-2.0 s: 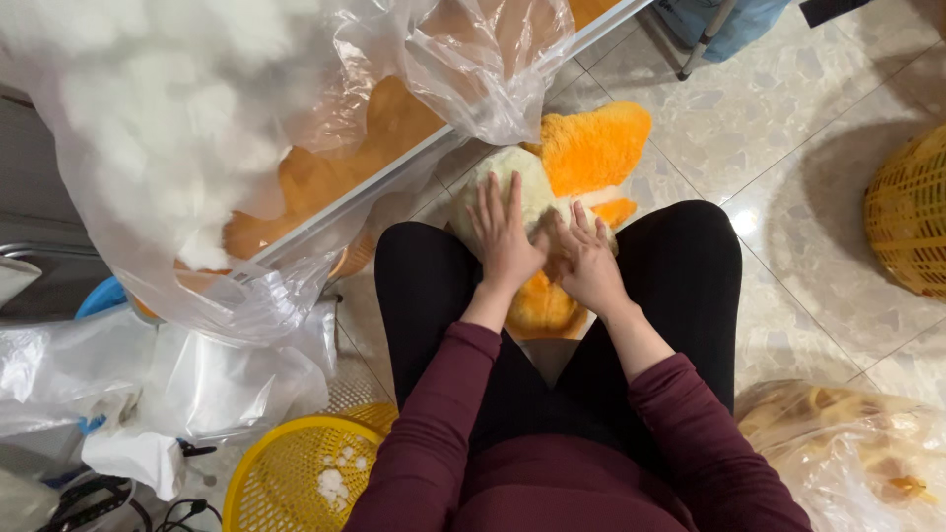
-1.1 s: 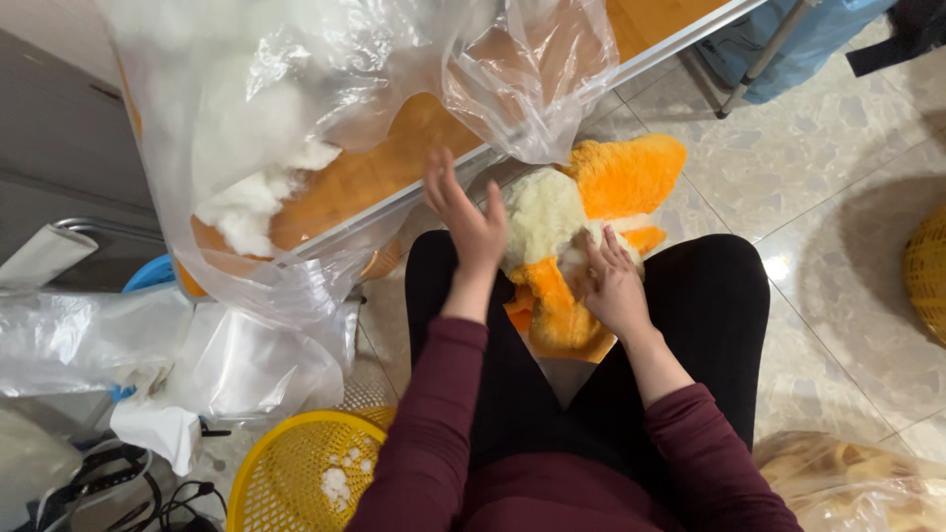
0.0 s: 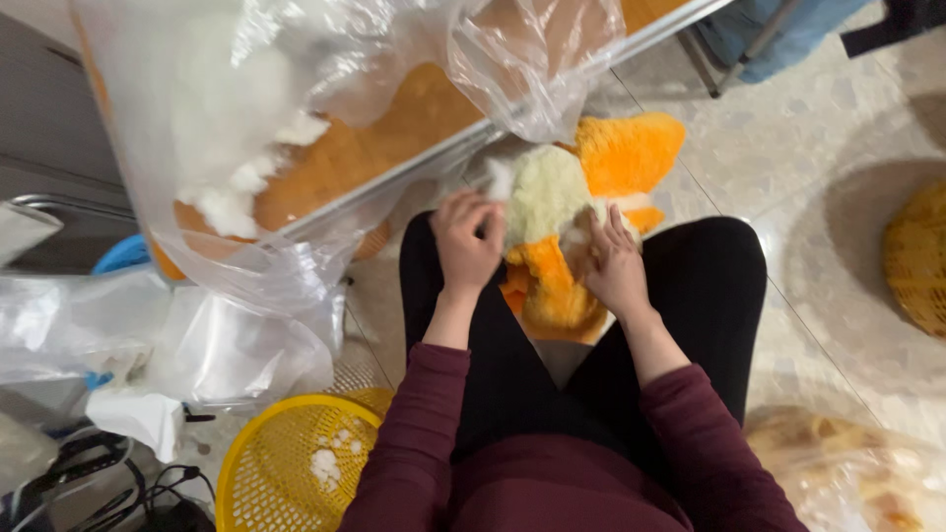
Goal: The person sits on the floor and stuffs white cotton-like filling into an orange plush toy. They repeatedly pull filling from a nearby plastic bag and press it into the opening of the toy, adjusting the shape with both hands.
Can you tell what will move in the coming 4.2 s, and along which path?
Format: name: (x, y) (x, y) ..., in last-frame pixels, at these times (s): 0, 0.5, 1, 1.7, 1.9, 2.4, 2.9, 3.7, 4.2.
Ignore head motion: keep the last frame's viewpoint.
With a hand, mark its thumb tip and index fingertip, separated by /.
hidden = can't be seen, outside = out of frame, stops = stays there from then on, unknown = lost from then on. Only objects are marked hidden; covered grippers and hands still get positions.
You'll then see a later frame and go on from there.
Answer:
left hand: (496, 209)/(497, 206) (579, 250)/(586, 233) (579, 179)/(612, 141) (561, 244)/(540, 243) (557, 249)/(539, 245) (551, 256)/(540, 242) (559, 256)/(553, 248) (557, 248)/(551, 238) (561, 246)/(557, 236)
right hand: (590, 259)/(590, 212) (600, 264)/(597, 214) (595, 268)/(587, 216) (593, 265)/(592, 220) (587, 278)/(579, 233) (588, 265)/(614, 205) (605, 237)/(637, 211) (576, 250)/(569, 171) (591, 232)/(617, 166)

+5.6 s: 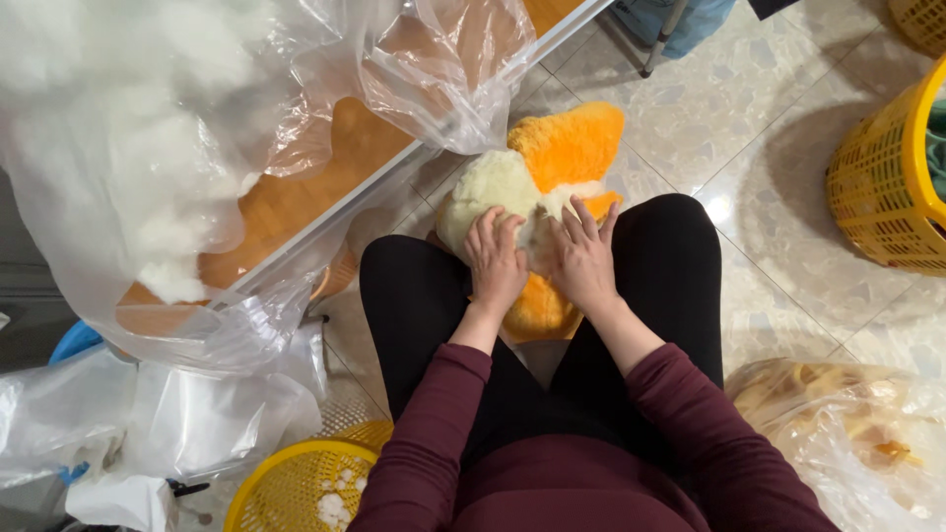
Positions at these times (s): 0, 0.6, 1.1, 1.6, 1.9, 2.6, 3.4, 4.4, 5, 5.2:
orange and cream plush toy: (535, 214) (523, 219) (522, 221) (529, 213) (529, 213) (528, 209) (526, 214) (518, 225) stops
tuft of white stuffing: hidden hidden hidden (517, 219) (536, 221) hidden hidden hidden hidden hidden
tuft of white stuffing: hidden hidden hidden hidden hidden hidden hidden hidden (330, 170) (357, 181)
left hand: (516, 250)/(518, 216) (456, 201)/(441, 175) (323, 112)/(304, 110) (509, 241)/(512, 232) (530, 241)/(532, 212) (503, 180)/(509, 156) (500, 249)/(474, 188) (297, 175)/(254, 182) (328, 185)/(329, 164) (380, 193)/(381, 170)
right hand: (553, 255)/(554, 222) (553, 257)/(541, 222) (553, 255)/(541, 220) (552, 248)/(543, 215) (552, 252)/(541, 218) (545, 262)/(521, 227) (554, 256)/(541, 215) (543, 261)/(531, 219) stops

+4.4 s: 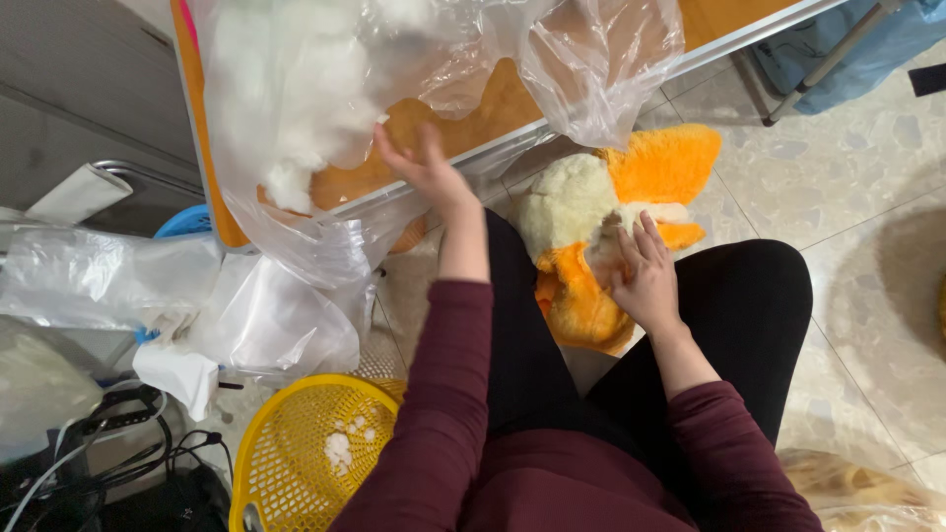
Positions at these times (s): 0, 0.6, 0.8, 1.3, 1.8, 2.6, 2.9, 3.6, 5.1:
tuft of white stuffing: hidden (449, 135) (469, 151) hidden hidden (611, 245) (615, 251) hidden hidden
left hand: (422, 132)/(379, 131) (445, 147)/(449, 130) (488, 167)/(493, 147) (493, 116)/(448, 122) (441, 99)/(425, 86) (598, 262)/(597, 251) (598, 264)/(608, 243) (598, 318)/(590, 298) (592, 249)/(569, 198)
right hand: (618, 274)/(618, 230) (616, 271)/(616, 228) (616, 271)/(617, 227) (620, 272)/(619, 229) (620, 274)/(619, 230) (627, 270)/(627, 228) (630, 269)/(630, 229) (636, 264)/(624, 230) (617, 273)/(611, 235)

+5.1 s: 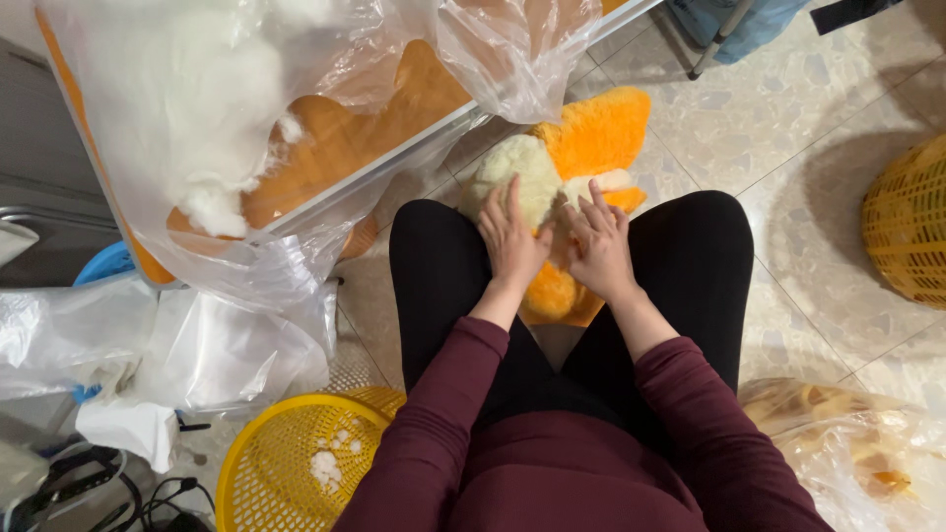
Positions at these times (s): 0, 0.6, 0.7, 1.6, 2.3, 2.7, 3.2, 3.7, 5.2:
left hand: (548, 225)/(517, 178) (520, 212)/(500, 155) (534, 219)/(504, 158) (544, 247)/(491, 193) (550, 230)/(523, 178) (551, 224)/(528, 174) (560, 221)/(538, 174) (310, 142)/(273, 132) (563, 273)/(567, 249)

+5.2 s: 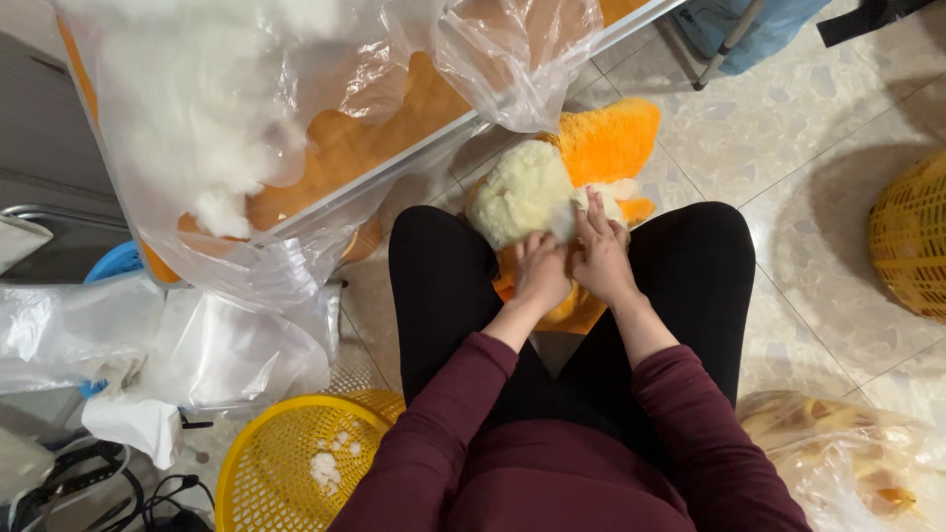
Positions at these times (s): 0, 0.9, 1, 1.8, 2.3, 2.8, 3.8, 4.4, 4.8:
left hand: (563, 275)/(568, 250) (537, 199)/(526, 153) (542, 208)/(530, 158) (529, 215)/(534, 177) (528, 204)/(531, 173) (537, 221)/(529, 171) (541, 256)/(515, 238) (544, 247)/(536, 248) (546, 235)/(535, 217)
right hand: (577, 260)/(579, 212) (582, 253)/(569, 209) (583, 256)/(572, 208) (580, 266)/(561, 216) (576, 268)/(557, 211) (580, 260)/(567, 213) (577, 259)/(573, 211) (585, 250)/(589, 204) (582, 250)/(585, 201)

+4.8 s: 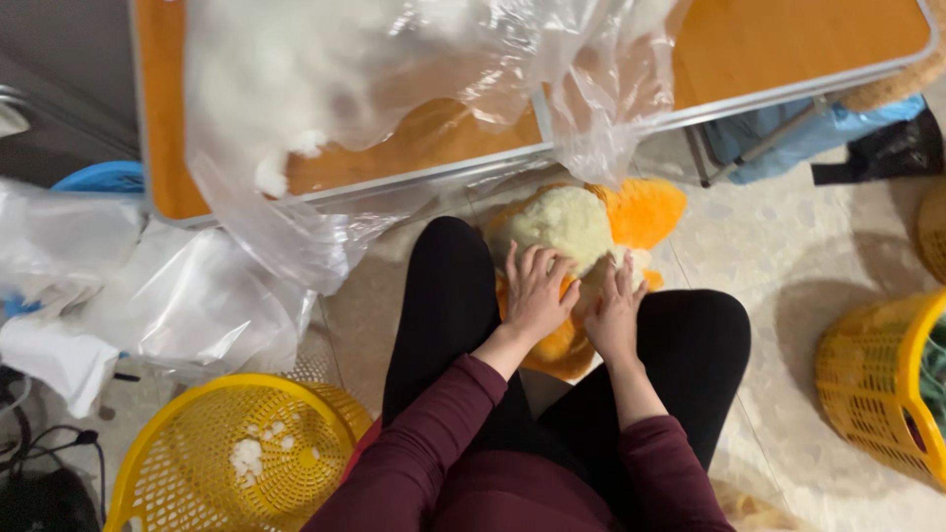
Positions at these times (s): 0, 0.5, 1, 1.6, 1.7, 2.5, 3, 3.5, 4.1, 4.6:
clump of white stuffing: hidden hidden hidden (511, 119) (511, 119) (548, 216) (598, 275) (589, 280) hidden hidden
left hand: (577, 284)/(571, 264) (356, 128)/(293, 147) (449, 142)/(407, 116) (549, 183)/(525, 150) (530, 177)/(503, 148) (535, 234)/(550, 206) (577, 287)/(583, 275) (580, 295)/(578, 273) (564, 278)/(552, 281) (568, 278)/(558, 285)
right hand: (597, 305)/(612, 260) (591, 306)/(603, 258) (592, 307)/(606, 258) (592, 308)/(604, 259) (594, 309)/(605, 259) (600, 311)/(607, 259) (595, 304)/(614, 266) (598, 309)/(608, 259) (586, 306)/(608, 260) (630, 275)/(638, 255)

